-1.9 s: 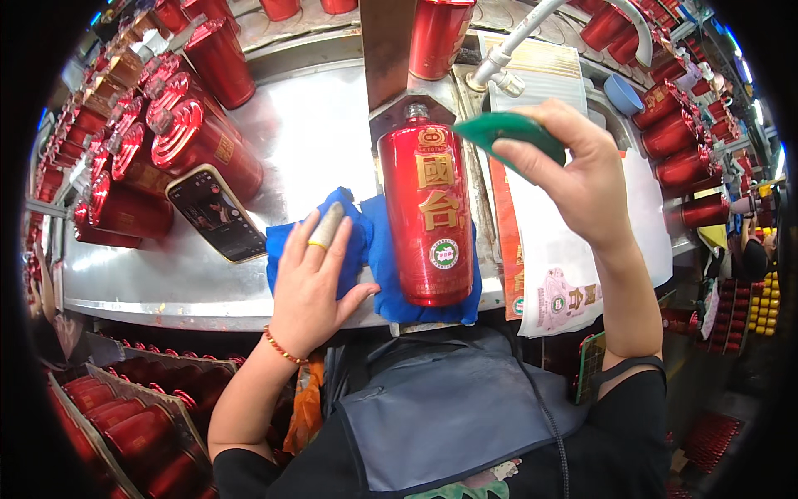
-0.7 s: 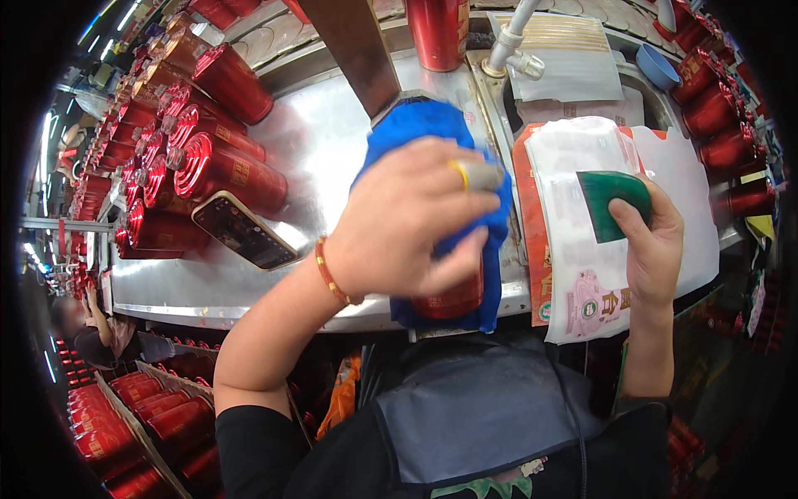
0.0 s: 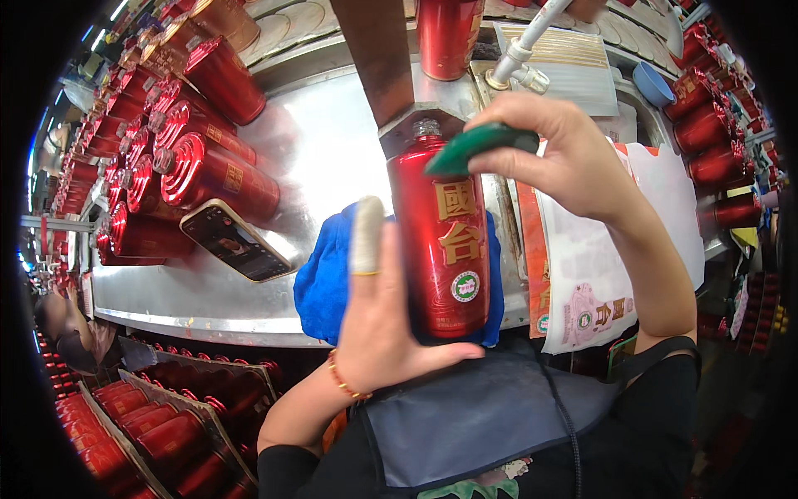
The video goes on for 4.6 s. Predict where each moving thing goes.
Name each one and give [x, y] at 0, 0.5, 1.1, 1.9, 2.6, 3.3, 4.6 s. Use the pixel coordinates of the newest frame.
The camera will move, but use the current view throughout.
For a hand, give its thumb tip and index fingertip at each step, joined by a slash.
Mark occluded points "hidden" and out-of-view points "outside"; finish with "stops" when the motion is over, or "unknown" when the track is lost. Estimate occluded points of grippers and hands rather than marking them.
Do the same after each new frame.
red bottle with gold lettering: [440, 235] [440, 233] [441, 237] [448, 236] [436, 232] [439, 234] [436, 211]
green plastic scraper: [480, 147] [508, 185] [521, 229] [493, 298] [527, 279] [538, 230] [561, 226]
left hand: [474, 346]/[391, 217] [484, 332]/[385, 211] [476, 323]/[389, 209] [473, 298]/[404, 212] [460, 315]/[414, 218] [459, 312]/[404, 216] [511, 325]/[496, 233]
right hand: [478, 172]/[468, 138] [503, 192]/[500, 168] [528, 234]/[517, 213] [515, 309]/[500, 284] [515, 288]/[521, 265] [538, 235]/[543, 216] [552, 233]/[568, 197]

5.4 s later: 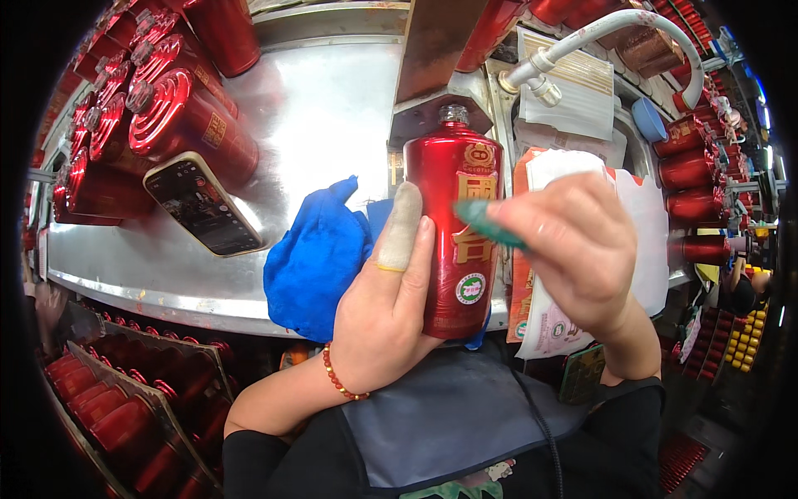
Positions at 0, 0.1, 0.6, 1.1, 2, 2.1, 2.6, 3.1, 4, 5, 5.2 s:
green plastic scraper: [489, 222] [499, 219] [489, 224] [652, 201] [646, 322] [654, 314] [645, 274] [656, 417] [674, 234] [619, 173] [622, 168]
blank white backing sheet: [648, 237] [648, 237] [648, 237] [648, 237] [633, 252] [640, 255] [645, 243] [637, 378] hidden hidden hidden
left hand: [457, 303]/[425, 211] [455, 303]/[426, 212] [455, 309]/[415, 210] [339, 268]/[342, 223] [401, 358]/[398, 319] [399, 359]/[396, 323] [415, 357]/[410, 314] [412, 344]/[408, 301] [353, 347]/[306, 265] [350, 355]/[321, 292] [351, 352]/[321, 289]
right hand: [528, 230]/[509, 200] [527, 234]/[509, 202] [510, 232]/[493, 204] [661, 176]/[649, 172] [655, 298]/[649, 304] [663, 292]/[659, 294] [651, 246]/[646, 245] [662, 386]/[657, 379] [670, 202]/[662, 203] [608, 154]/[608, 158] [618, 151]/[617, 153]

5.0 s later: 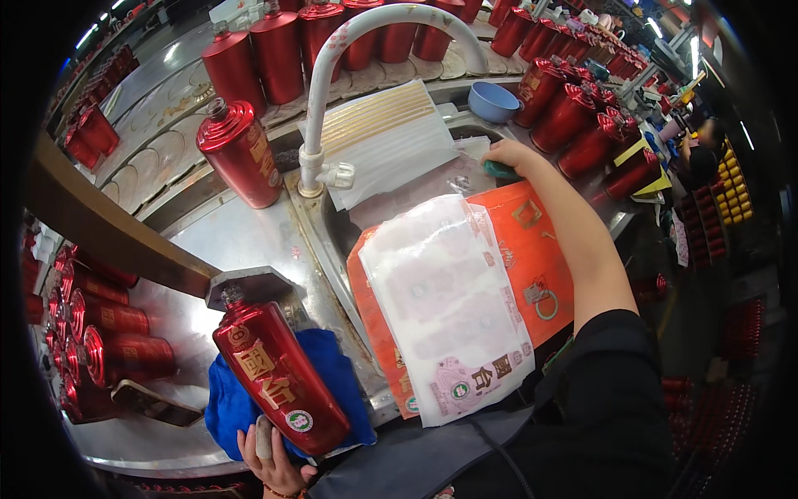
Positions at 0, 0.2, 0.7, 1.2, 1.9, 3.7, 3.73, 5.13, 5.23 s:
green plastic scraper: [499, 170] [499, 162] [518, 137] [530, 96] [656, 65] [608, 259] [608, 258] [519, 425] [519, 425]
sheet of pink decals: [430, 185] [440, 179] [480, 155] [507, 118] [571, 99] [546, 246] stops
translucent decal with gold square seal: hidden hidden hidden hidden hidden [586, 253] [586, 252] [407, 389] [412, 400]
left hand: [310, 467]/[265, 429] [308, 465]/[264, 427] [317, 463]/[270, 422] [318, 457]/[273, 416] [318, 451]/[274, 410] [298, 451]/[251, 406] [298, 452]/[252, 406] [379, 417]/[404, 387] [388, 433]/[393, 410]
right hand: [477, 159]/[480, 162] [486, 150]/[487, 152] [508, 113]/[510, 107] [522, 60]/[530, 58] [636, 32]/[632, 35] [588, 251]/[591, 236] [589, 250]/[592, 236] [465, 380]/[461, 366] [462, 394]/[448, 358]

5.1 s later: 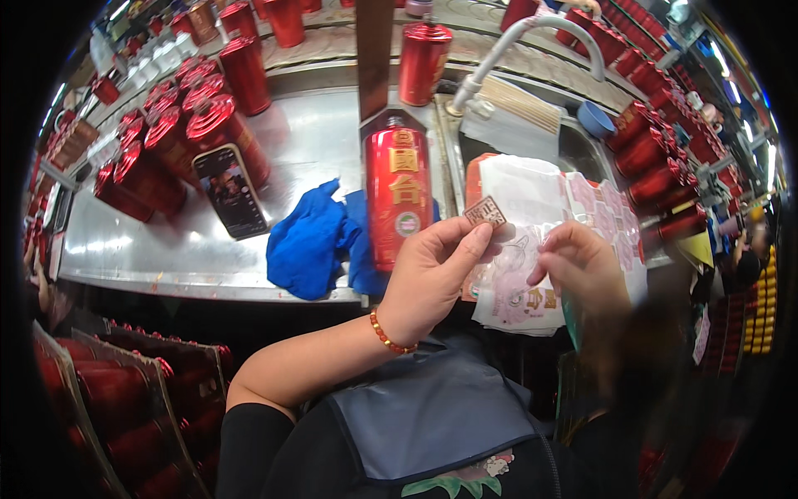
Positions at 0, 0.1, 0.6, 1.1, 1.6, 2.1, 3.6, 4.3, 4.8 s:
green plastic scraper: [571, 318] [571, 318] [557, 302] [549, 269] [518, 258] [480, 255] [470, 272] stops
translucent decal with gold square seal: [505, 237] [506, 248] [502, 255] [513, 222] [468, 223] [410, 233] [410, 210] [411, 214] [411, 223]
left hand: [488, 234]/[507, 230] [488, 252]/[496, 239] [449, 293]/[463, 244] [411, 271]/[400, 204] [412, 293]/[366, 194] [409, 293]/[370, 187] [399, 190]/[393, 171] [386, 201]/[382, 179] [387, 212]/[378, 186]
right hand: [544, 255]/[544, 244] [537, 269]/[536, 235] [524, 256]/[523, 245] [535, 223]/[537, 213] [494, 221]/[493, 208] [433, 200]/[431, 196] [421, 222]/[432, 188] [429, 217]/[430, 194] [434, 215]/[427, 201]

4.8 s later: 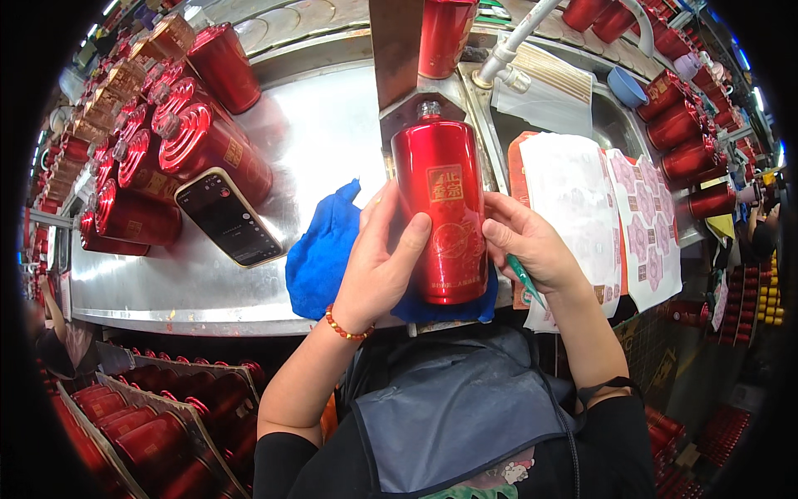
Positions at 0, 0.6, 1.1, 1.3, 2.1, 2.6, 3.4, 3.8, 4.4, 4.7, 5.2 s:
green plastic scraper: [524, 278] [520, 293] [523, 291] [522, 293] [528, 308] [530, 296] [522, 296] [524, 293] [525, 285] [524, 281] [543, 197]
left hand: [425, 220]/[406, 182] [435, 207]/[418, 174] [435, 177]/[429, 157] [444, 165]/[435, 149] [432, 236]/[400, 183] [423, 229]/[400, 181] [450, 178]/[424, 146] [448, 174]/[430, 147] [447, 171]/[428, 147] [434, 186]/[420, 149] [445, 275]/[389, 186]
right hand: [481, 220]/[465, 195] [472, 246]/[469, 192] [476, 241]/[473, 193] [473, 240]/[473, 191] [481, 260]/[481, 201] [481, 245]/[478, 199] [473, 243]/[471, 193] [477, 238]/[472, 195] [476, 230]/[469, 195] [473, 225]/[466, 191] [548, 152]/[520, 151]

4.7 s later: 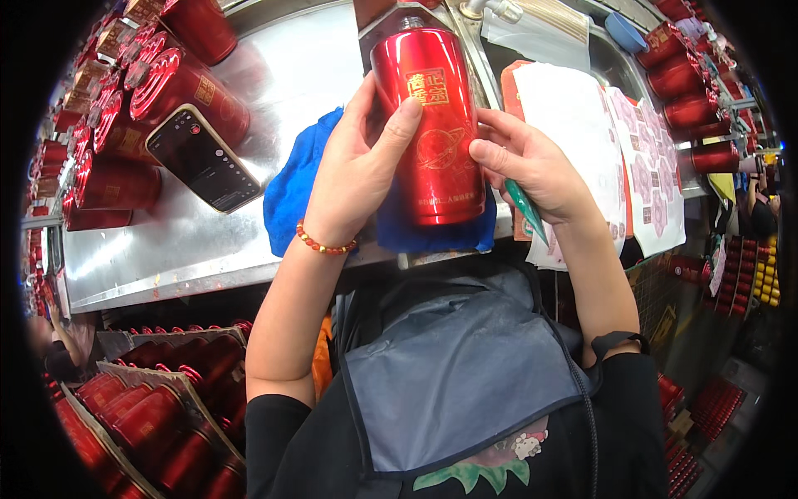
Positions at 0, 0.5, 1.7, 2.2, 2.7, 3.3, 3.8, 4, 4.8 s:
green plastic scraper: [525, 208] [542, 121] [489, 158] [479, 178] [474, 165] [437, 230] [480, 246] [485, 234] [529, 92]
translucent decal with gold square seal: [439, 137] [439, 142] [425, 143] [450, 138] [459, 134] [459, 134] [450, 139] [437, 137] [431, 141]
left hand: [420, 99]/[405, 70] [438, 202]/[372, 110] [446, 232]/[373, 114] [451, 203]/[378, 95] [457, 200]/[381, 96] [455, 202]/[383, 100] [447, 210]/[378, 105] [442, 215]/[376, 109] [439, 218]/[378, 108]
right hand: [466, 144]/[457, 115] [545, 73]/[515, 76] [510, 140]/[499, 118] [521, 187]/[497, 161] [508, 204]/[477, 176] [491, 208]/[438, 188] [513, 222]/[488, 208] [510, 234]/[490, 217] [526, 108]/[521, 81]

